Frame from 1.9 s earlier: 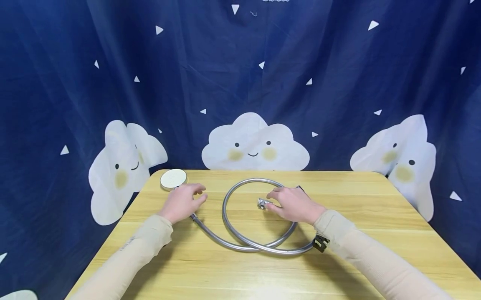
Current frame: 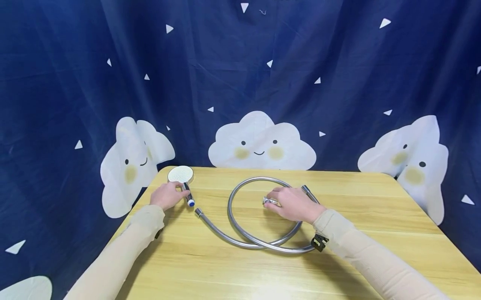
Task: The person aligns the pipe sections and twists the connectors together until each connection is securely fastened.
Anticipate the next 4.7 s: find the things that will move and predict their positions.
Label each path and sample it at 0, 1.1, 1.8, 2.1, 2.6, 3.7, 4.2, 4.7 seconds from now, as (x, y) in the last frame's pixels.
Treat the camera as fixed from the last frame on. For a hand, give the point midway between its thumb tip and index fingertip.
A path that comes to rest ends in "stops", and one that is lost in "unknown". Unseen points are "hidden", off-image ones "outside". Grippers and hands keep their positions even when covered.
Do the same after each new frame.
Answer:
right hand: (265, 203) (266, 205) (265, 206) (265, 207) (264, 208) (246, 207) (239, 206) (234, 204)

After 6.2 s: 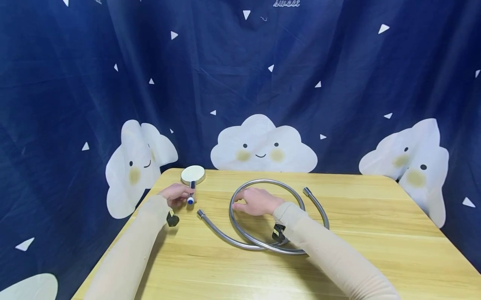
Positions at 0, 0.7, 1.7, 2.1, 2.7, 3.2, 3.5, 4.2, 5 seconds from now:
chrome shower head with white face: (192, 181) (194, 180) (196, 179) (193, 178) (190, 175) (185, 172) (184, 172) (180, 171) (178, 172)
left hand: (193, 194) (194, 188) (196, 184) (193, 184) (193, 181) (191, 179) (190, 178) (188, 178) (185, 178)

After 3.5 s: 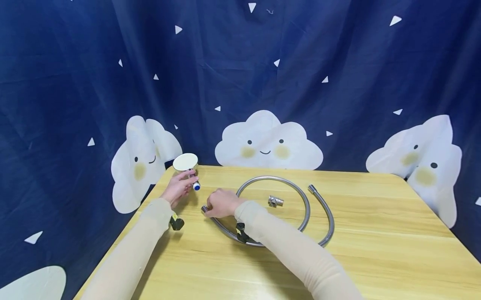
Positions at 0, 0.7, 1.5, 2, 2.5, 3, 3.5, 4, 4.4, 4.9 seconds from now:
right hand: (207, 216) (208, 215) (207, 213) (204, 210) (202, 203) (201, 198) stops

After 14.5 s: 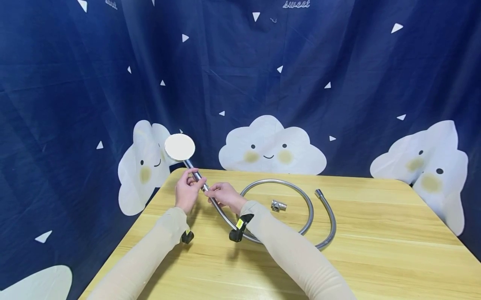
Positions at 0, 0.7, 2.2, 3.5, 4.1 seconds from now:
right hand: (203, 195) (201, 193) (201, 194) (211, 194) (222, 193)

